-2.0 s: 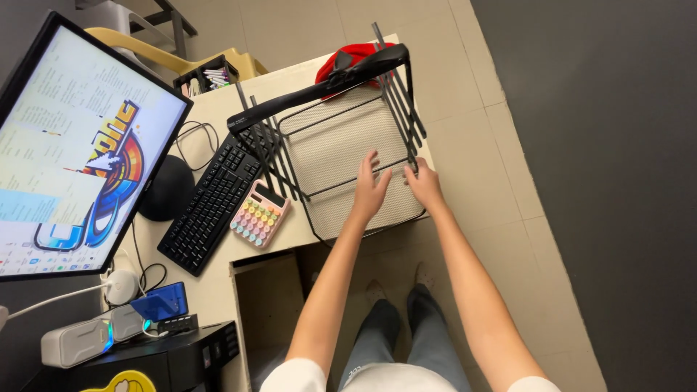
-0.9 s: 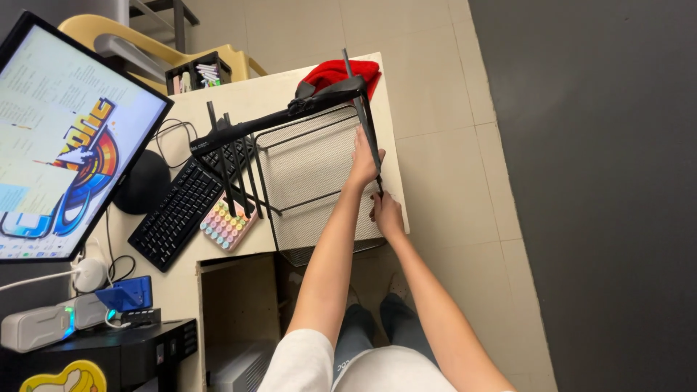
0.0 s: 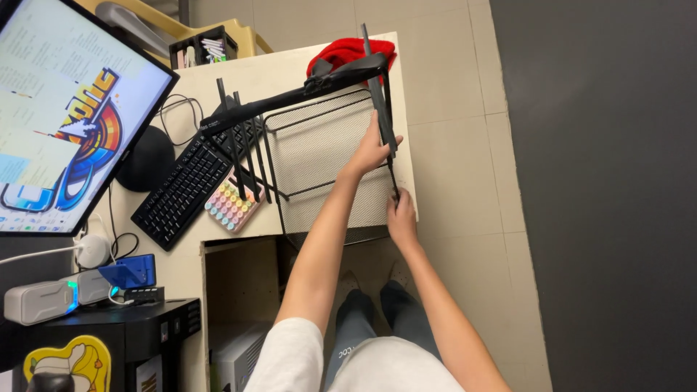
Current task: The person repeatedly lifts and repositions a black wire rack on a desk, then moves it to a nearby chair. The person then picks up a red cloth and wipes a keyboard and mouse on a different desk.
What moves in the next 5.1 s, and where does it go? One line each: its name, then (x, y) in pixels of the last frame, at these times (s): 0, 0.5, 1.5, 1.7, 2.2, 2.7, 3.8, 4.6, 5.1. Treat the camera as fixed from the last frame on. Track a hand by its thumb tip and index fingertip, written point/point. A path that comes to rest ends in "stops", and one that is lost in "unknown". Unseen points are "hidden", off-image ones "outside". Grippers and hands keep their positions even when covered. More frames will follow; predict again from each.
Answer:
black mesh tray: (330, 169) (323, 177) (326, 180) (325, 181) (324, 185) (325, 183) (335, 179) (331, 187) (331, 189)
left hand: (402, 139)/(374, 108) (294, 220)/(302, 216) (263, 170)/(268, 162) (260, 169)/(256, 154) (260, 170)/(256, 155) (263, 214)/(251, 205) (397, 139)/(374, 110) (394, 145)/(372, 105) (367, 176)/(357, 150)
right hand: (390, 197)/(396, 191) (313, 231)/(315, 208) (285, 239)/(273, 203) (289, 248)/(273, 213) (289, 252)/(272, 217) (378, 222)/(382, 203) (387, 181)/(388, 188) (386, 188)/(391, 194) (389, 214)/(399, 194)

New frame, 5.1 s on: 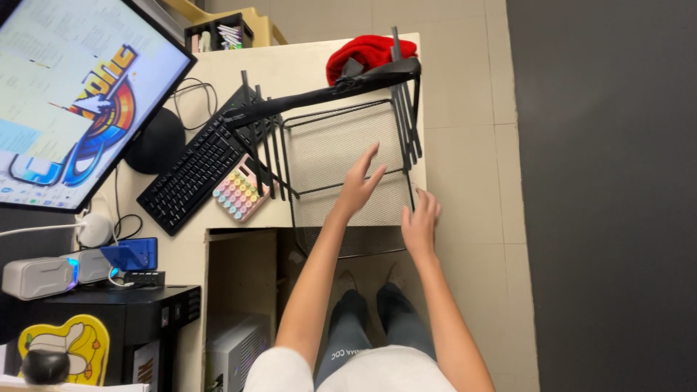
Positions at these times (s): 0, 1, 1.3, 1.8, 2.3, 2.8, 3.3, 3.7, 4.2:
black mesh tray: (348, 179) (337, 184) (338, 188) (341, 195) (338, 193) (347, 188) (347, 196) stops
black wire rack frame: (332, 131) (333, 134) (333, 136) (336, 140) (333, 142) (330, 138) (321, 141) (324, 145) (329, 140)
left hand: (386, 168)/(377, 142) (277, 170)/(273, 157) (276, 169)/(272, 152) (276, 171)/(272, 154) (293, 222)/(279, 212) (413, 164)/(393, 133) (414, 153)/(395, 117) (414, 157)/(395, 116) (390, 179)/(375, 152)
right hand: (403, 208)/(414, 189) (289, 231)/(285, 197) (292, 237)/(282, 204) (296, 247)/(287, 212) (393, 216)/(401, 197) (403, 194)/(403, 195) (403, 195)/(404, 205) (404, 203)/(404, 211) (409, 216)/(418, 205)

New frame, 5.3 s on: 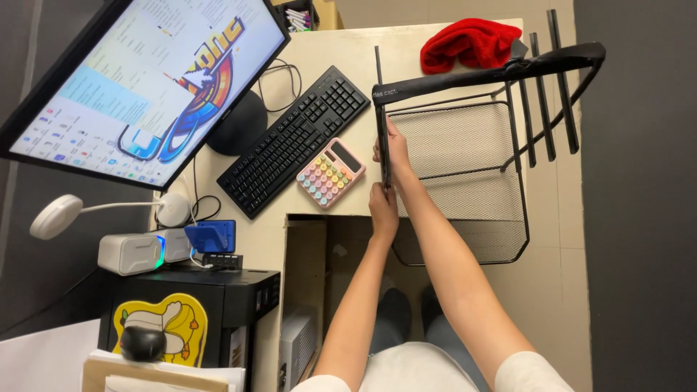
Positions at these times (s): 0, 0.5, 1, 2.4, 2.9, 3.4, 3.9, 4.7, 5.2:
black mesh tray: (454, 183) (457, 188) (462, 185) (448, 199) (444, 194) (444, 194) (444, 190) (443, 199) (442, 196)
black wire rack frame: (468, 118) (468, 117) (469, 116) (442, 126) (452, 116) (452, 116) (454, 111) (451, 116) (448, 115)
left hand: (391, 187)/(387, 188) (391, 190)/(389, 195) (411, 205)/(411, 196) (546, 137)/(530, 93) (542, 154)/(515, 112) (382, 201)/(379, 192) (384, 186)/(372, 169) (381, 203)/(368, 178) (381, 197)/(369, 176)
right hand: (382, 129)/(382, 110) (379, 118)/(376, 100) (444, 153)/(435, 144) (518, 186)/(520, 190) (534, 205)/(543, 191) (417, 160)/(408, 156) (373, 120)/(372, 107) (370, 116)/(366, 102) (371, 119)/(371, 106)

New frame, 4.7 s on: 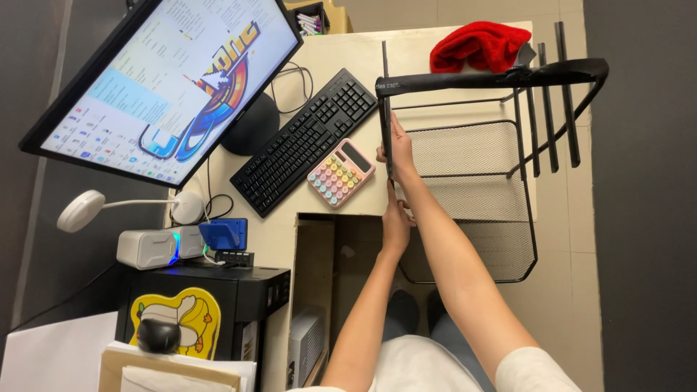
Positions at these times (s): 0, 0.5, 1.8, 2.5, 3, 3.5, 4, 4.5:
black mesh tray: (462, 203) (460, 200) (461, 181) (464, 184) (462, 186) (472, 183) (453, 181) (453, 190)
black wire rack frame: (472, 121) (468, 119) (465, 97) (468, 96) (464, 97) (471, 93) (461, 91) (460, 97)
left hand: (400, 206)/(387, 181) (401, 201)/(388, 179) (557, 115)/(542, 75) (547, 116)/(542, 68) (552, 121)/(530, 76) (406, 178)/(412, 171) (394, 173)/(379, 150) (392, 186)/(380, 160)
right hand: (391, 120)/(387, 106) (392, 123)/(391, 111) (529, 163)/(524, 168) (528, 171)/(526, 180) (524, 172)/(521, 177) (450, 146)/(445, 143) (382, 105)/(383, 90) (379, 103)/(381, 88)

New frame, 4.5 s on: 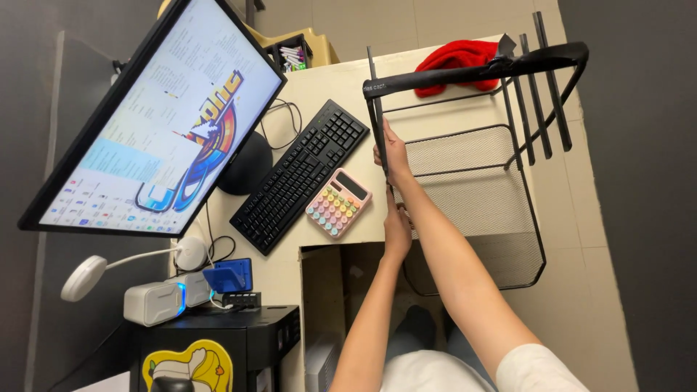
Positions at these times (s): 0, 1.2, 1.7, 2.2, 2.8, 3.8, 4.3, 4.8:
black mesh tray: (466, 209) (467, 212) (468, 217) (464, 220) (463, 219) (454, 222) (461, 235) (449, 255)
black wire rack frame: (461, 115) (452, 116) (452, 113) (452, 116) (457, 117) (459, 114) (458, 116) (435, 114)
left hand: (402, 210)/(387, 186) (554, 132)/(523, 94) (538, 129)/(526, 86) (539, 127)/(525, 80) (546, 140)/(511, 101) (393, 203)/(376, 180) (396, 222)/(379, 203) (389, 244)/(372, 224)
right hand: (380, 130)/(380, 114) (524, 178)/(524, 178) (521, 192)/(525, 196) (517, 194)/(521, 199) (524, 200)/(526, 196) (378, 137)/(375, 123) (374, 132)/(373, 119) (390, 151)/(386, 137)

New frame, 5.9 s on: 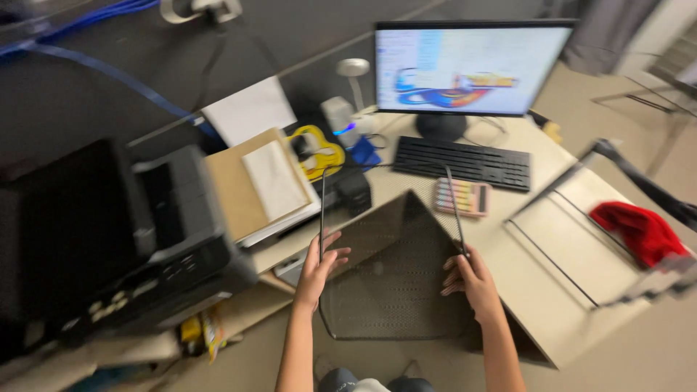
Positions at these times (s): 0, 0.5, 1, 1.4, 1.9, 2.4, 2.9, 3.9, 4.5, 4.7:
black mesh tray: (392, 256) (170, 244) (52, 229) (60, 223) (68, 225) (68, 225) hidden hidden hidden hidden
black wire rack frame: (604, 234) (604, 234) (604, 234) (604, 234) (604, 234) (604, 234) (604, 234) (600, 235) (588, 242) (568, 248)
left hand: (331, 250)/(326, 229) (88, 327)/(72, 298) outside outside outside (210, 225)/(218, 216) (482, 233)/(491, 231) (616, 149)/(632, 126) (591, 159)/(593, 149) (564, 169)/(560, 160)
right hand: (460, 257)/(454, 245) (241, 249)/(240, 222) (127, 233)/(115, 203) (127, 210)/(117, 185) (121, 222)/(114, 193) (278, 225)/(277, 203) (553, 270)/(558, 251) outside outside outside

